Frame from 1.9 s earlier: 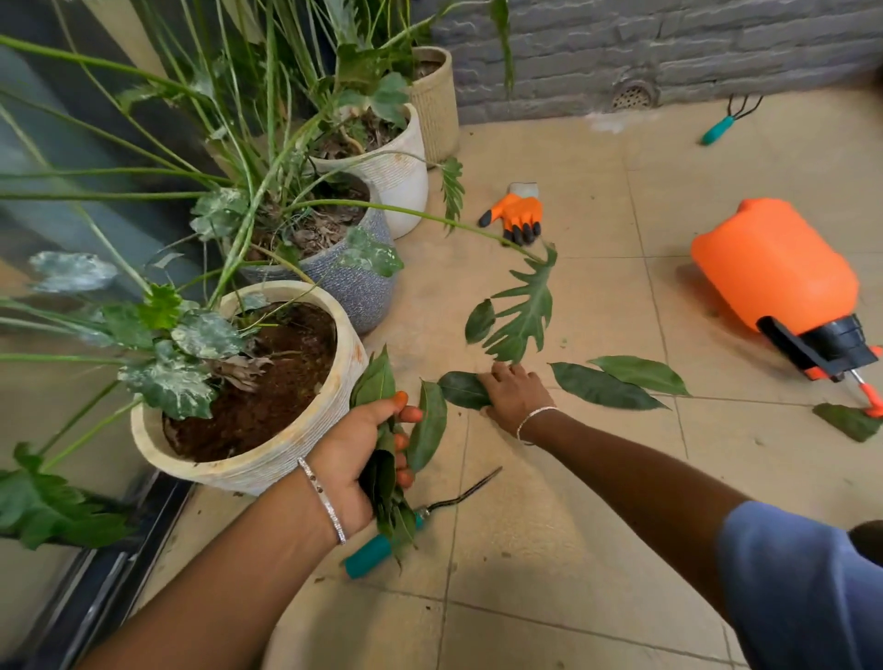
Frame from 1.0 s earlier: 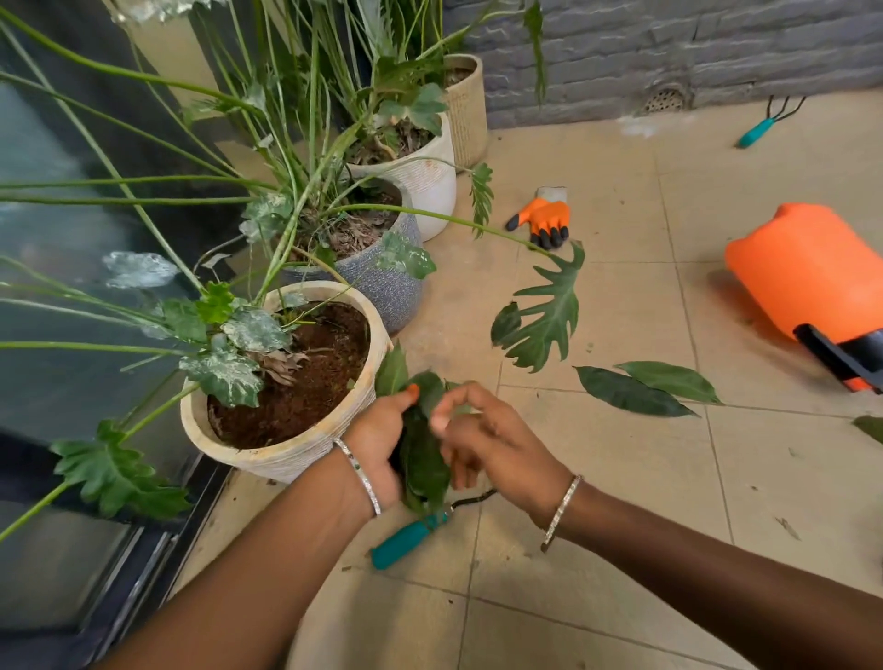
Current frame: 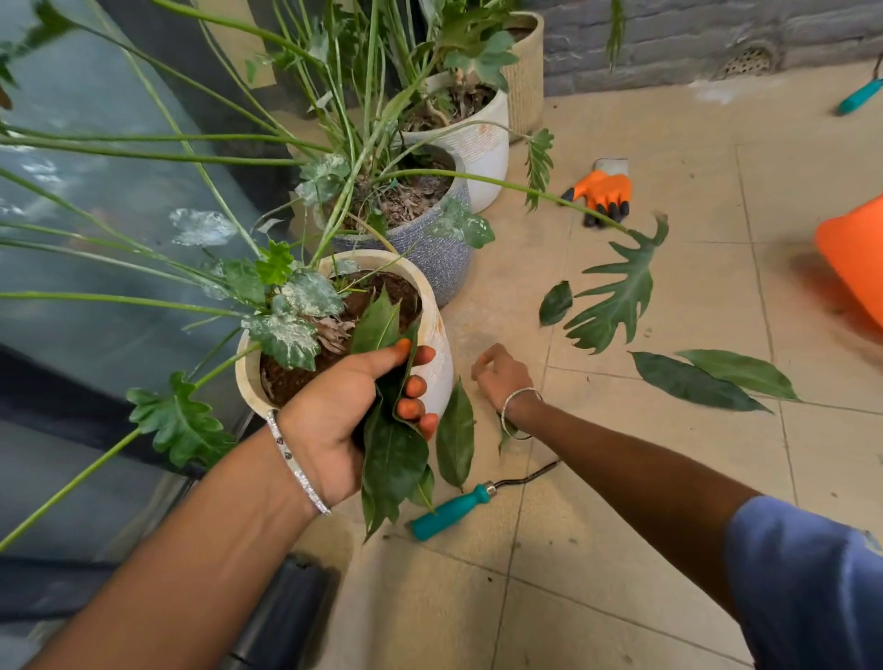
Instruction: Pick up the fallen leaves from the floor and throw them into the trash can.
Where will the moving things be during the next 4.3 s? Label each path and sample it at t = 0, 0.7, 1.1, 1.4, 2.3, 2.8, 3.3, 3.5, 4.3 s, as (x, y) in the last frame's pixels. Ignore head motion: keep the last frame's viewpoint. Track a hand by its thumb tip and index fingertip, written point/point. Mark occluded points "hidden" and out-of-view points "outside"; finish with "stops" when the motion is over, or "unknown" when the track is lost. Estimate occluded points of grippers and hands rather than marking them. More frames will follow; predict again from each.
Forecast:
bunch of green leaves: (390, 428) (409, 424) (545, 432) (653, 451) (662, 440) (792, 446) outside outside hidden
slender green leaf: (505, 428) (539, 481) (694, 537) (870, 553) hidden hidden hidden hidden hidden
green pointed leaf: (455, 437) (499, 441) (749, 474) outside (873, 472) outside hidden hidden hidden
long light green leaf: (740, 373) (740, 373) (740, 373) (740, 373) (787, 369) outside hidden hidden hidden
left hand: (416, 338)/(439, 354) (426, 340)/(444, 358) (588, 361)/(593, 389) (716, 368)/(716, 397) (710, 386)/(719, 406) (852, 393)/(860, 412) outside unknown
right hand: (480, 370)/(480, 366) (505, 395)/(502, 401) (661, 389)/(672, 399) (815, 413)/(811, 416) (770, 378)/(783, 391) outside outside unknown

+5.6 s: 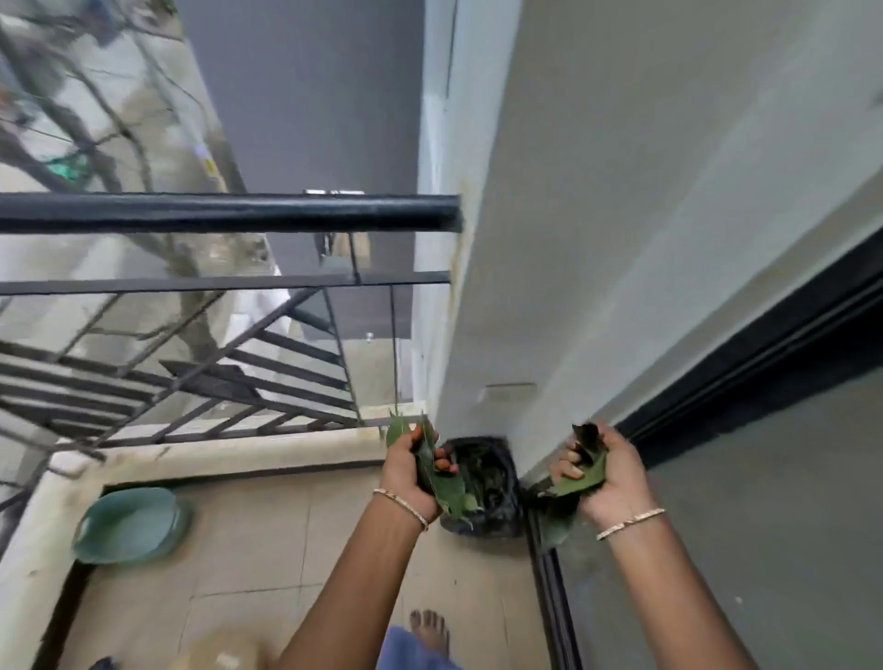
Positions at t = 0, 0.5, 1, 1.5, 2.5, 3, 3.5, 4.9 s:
bunch of green leaves: (436, 477) (453, 475) (449, 494) (476, 471) hidden hidden hidden hidden
green pointed leaf: (577, 478) (508, 506) (481, 482) hidden hidden hidden hidden hidden
left hand: (424, 433)/(436, 441) (453, 456)/(463, 460) (455, 470)/(458, 482) (469, 454)/(482, 470) (322, 473)/(337, 468) outside unknown
right hand: (583, 428)/(581, 440) (530, 479)/(525, 480) (503, 470)/(492, 466) (511, 538)/(507, 534) (397, 462)/(391, 460) outside unknown

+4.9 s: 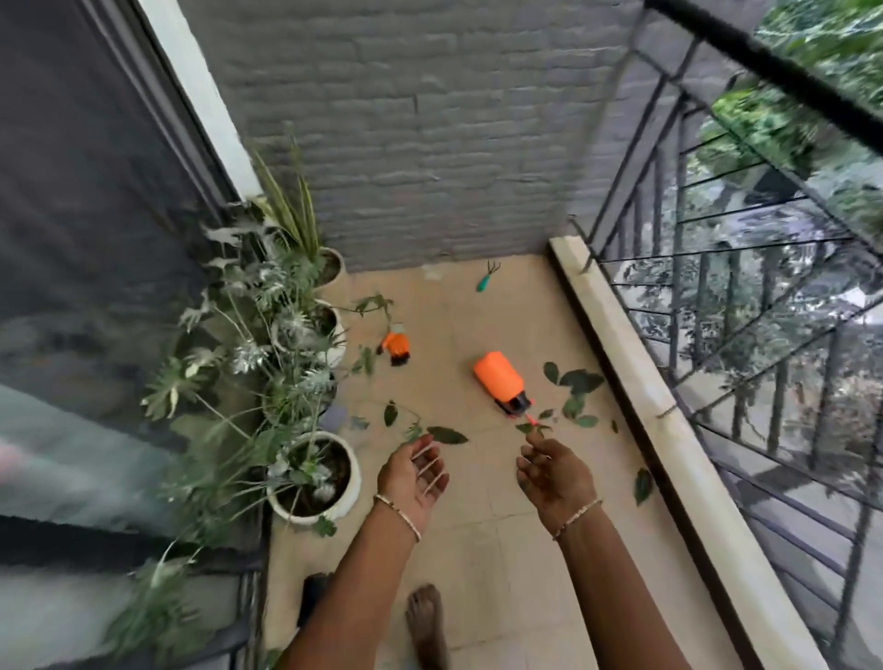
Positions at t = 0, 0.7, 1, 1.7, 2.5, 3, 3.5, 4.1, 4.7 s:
long dark green leaf: (447, 435) (447, 435) (447, 435) (447, 435) (464, 408) (474, 384) (413, 400) (387, 422) (424, 416)
small dark oval leaf: (390, 413) (390, 413) (390, 413) (390, 413) (390, 413) (390, 413) (389, 415) (388, 418) (440, 400)
left hand: (425, 442)/(436, 442) (415, 413)/(422, 411) (443, 425)/(449, 424) (443, 389)/(447, 389) (460, 381)/(456, 392) (467, 383)/(479, 407) (408, 380)/(412, 377) (384, 396)/(389, 399) (429, 383)/(431, 392)
right hand: (531, 444)/(524, 442) (474, 414)/(467, 412) (466, 419)/(464, 423) (457, 441)/(462, 425) (474, 404)/(477, 406) (482, 386)/(485, 390) (453, 414)/(449, 411) (393, 423)/(384, 411) (442, 400)/(446, 400)

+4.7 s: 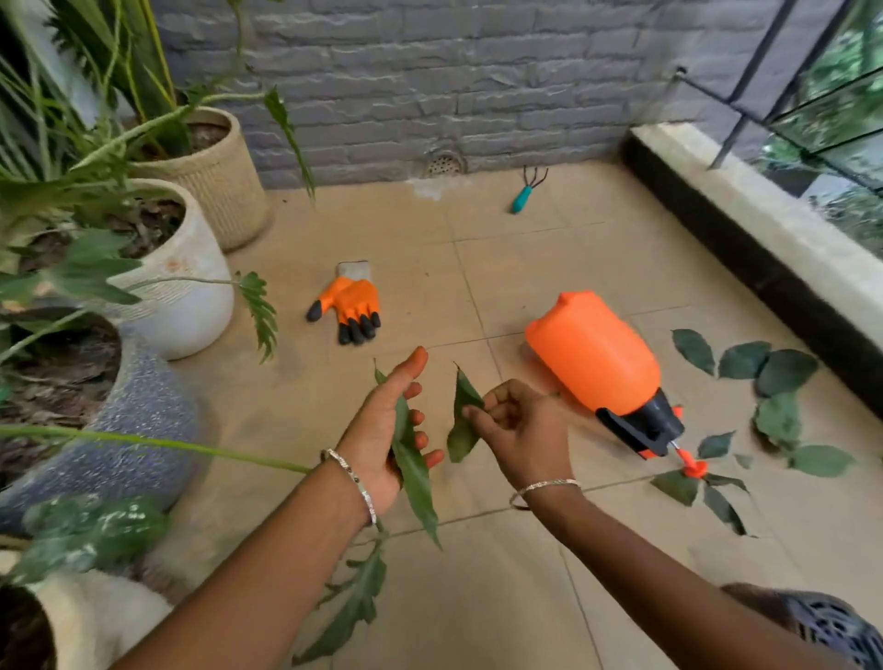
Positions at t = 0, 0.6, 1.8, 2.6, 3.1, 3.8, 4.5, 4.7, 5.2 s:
orange pump sprayer: (604, 367) (604, 367) (604, 367) (600, 363) (511, 325) (499, 320) stops
long dark green leaf: (413, 470) (506, 453) (654, 541) (524, 487) (526, 493) (547, 494) (599, 513) (630, 513) (631, 501)
small dark oval leaf: (464, 414) (512, 440) hidden hidden hidden hidden hidden hidden hidden
olive green leaf piece: (676, 485) (676, 485) (676, 485) (676, 485) (676, 485) (676, 485) (681, 449) (665, 412) hidden
left hand: (427, 353)/(433, 388) (475, 372)/(491, 401) (630, 397)/(680, 449) (532, 375)/(508, 416) (523, 368)/(514, 417) (548, 373)/(546, 418) (615, 402)/(609, 446) (652, 391)/(657, 447) (630, 439)/(652, 451)
right hand: (469, 413)/(483, 413) (559, 464)/(563, 436) (626, 471)/(616, 445) (645, 420)/(636, 422) (541, 319)/(556, 304) (689, 383)/(687, 389) (677, 449)/(686, 452) (681, 428)/(691, 427) (644, 625)/(647, 607)

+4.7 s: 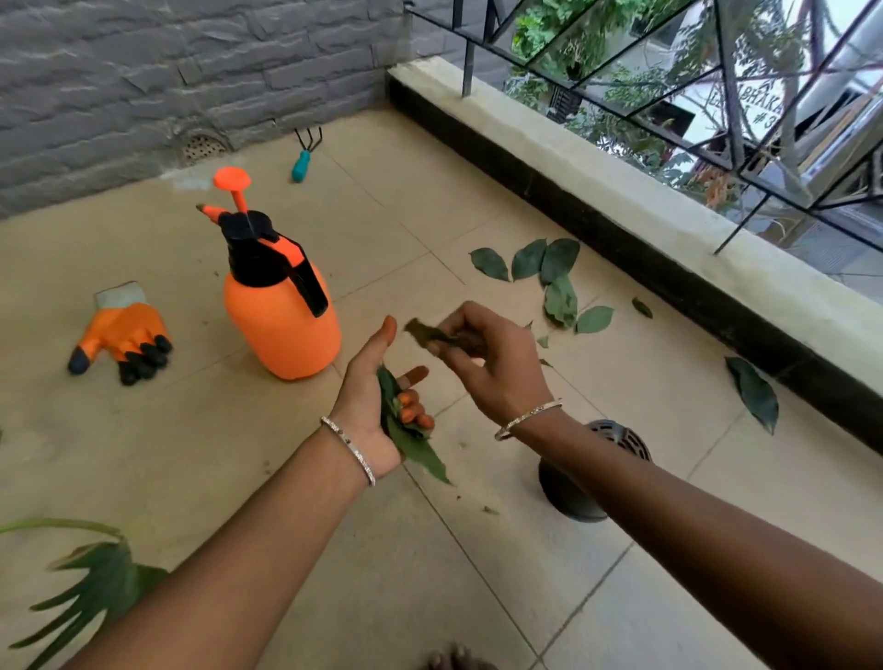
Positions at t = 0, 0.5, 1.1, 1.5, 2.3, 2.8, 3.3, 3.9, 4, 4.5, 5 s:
long dark green leaf: (408, 435) (416, 422) (365, 455) (342, 455) (469, 439) (448, 426) (407, 438) (459, 353) (489, 442) (507, 433) (452, 431)
small curled dark leaves: (534, 384) (534, 384) (534, 384) (534, 384) (534, 384) (534, 384) (505, 353) (478, 407) (487, 400) hidden hidden
left hand: (400, 319)/(430, 366) (411, 367)/(427, 371) (360, 357)/(380, 384) (334, 363)/(355, 390) (448, 330)/(490, 366) (434, 306)/(444, 358) (408, 341)/(420, 370) (489, 337)/(481, 379) (486, 344)/(484, 388) (507, 331)/(515, 372) (461, 322)/(443, 364)
right hand: (432, 343)/(441, 338) (492, 512)/(494, 496) (473, 432)/(465, 420) (464, 443)/(464, 429) (490, 338)/(471, 330) (578, 384)/(580, 377) (499, 367)/(512, 357) (486, 422)/(482, 428) (506, 432)/(474, 421) (649, 393)/(627, 390) (552, 346)/(541, 335)

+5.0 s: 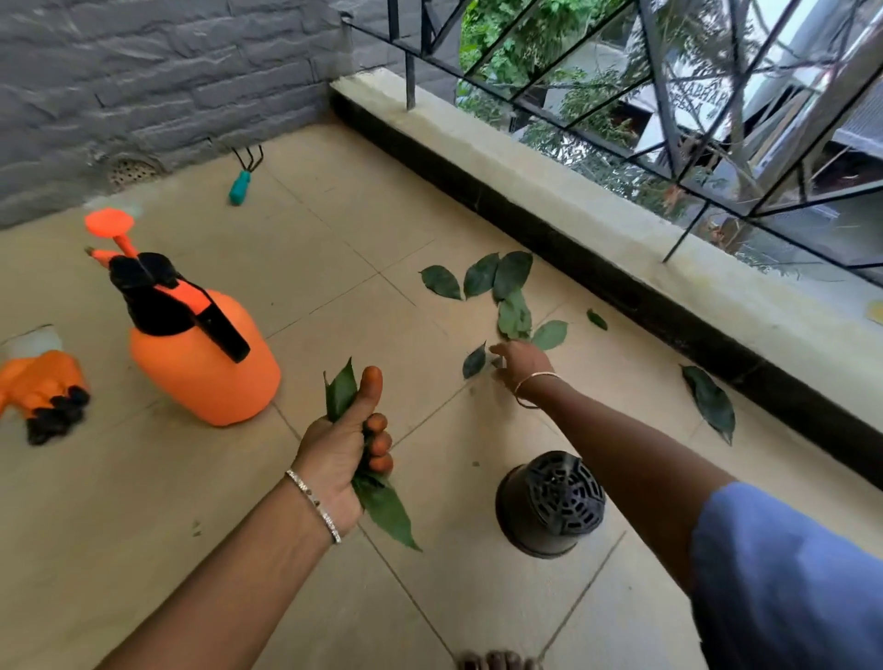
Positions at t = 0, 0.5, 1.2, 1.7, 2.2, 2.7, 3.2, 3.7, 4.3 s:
long dark green leaf: (375, 490) (364, 495) (356, 510) (410, 507) (433, 504) (403, 488) (401, 474) (539, 484) (588, 519)
small blue-green leaf: (475, 362) (475, 362) (475, 362) (475, 362) (475, 362) (475, 362) (478, 367) (510, 417) hidden
tiny green leaf scrap: (497, 362) (489, 372) (473, 371) (453, 369) hidden hidden hidden hidden hidden
left hand: (383, 366)/(365, 413) (357, 370)/(372, 408) (345, 376)/(346, 429) (401, 380)/(401, 430) (421, 380)/(457, 421) (390, 368)/(391, 410) (390, 366)/(389, 405) (539, 342)/(576, 383) (599, 401)/(621, 418)
right hand: (504, 367)/(494, 356) (487, 372)/(487, 376) (485, 400)/(493, 392) (457, 374)/(458, 383) (422, 444)/(416, 436) (500, 381)/(495, 350) (484, 368)/(486, 375) (532, 414)/(527, 407) (705, 470)/(718, 451)

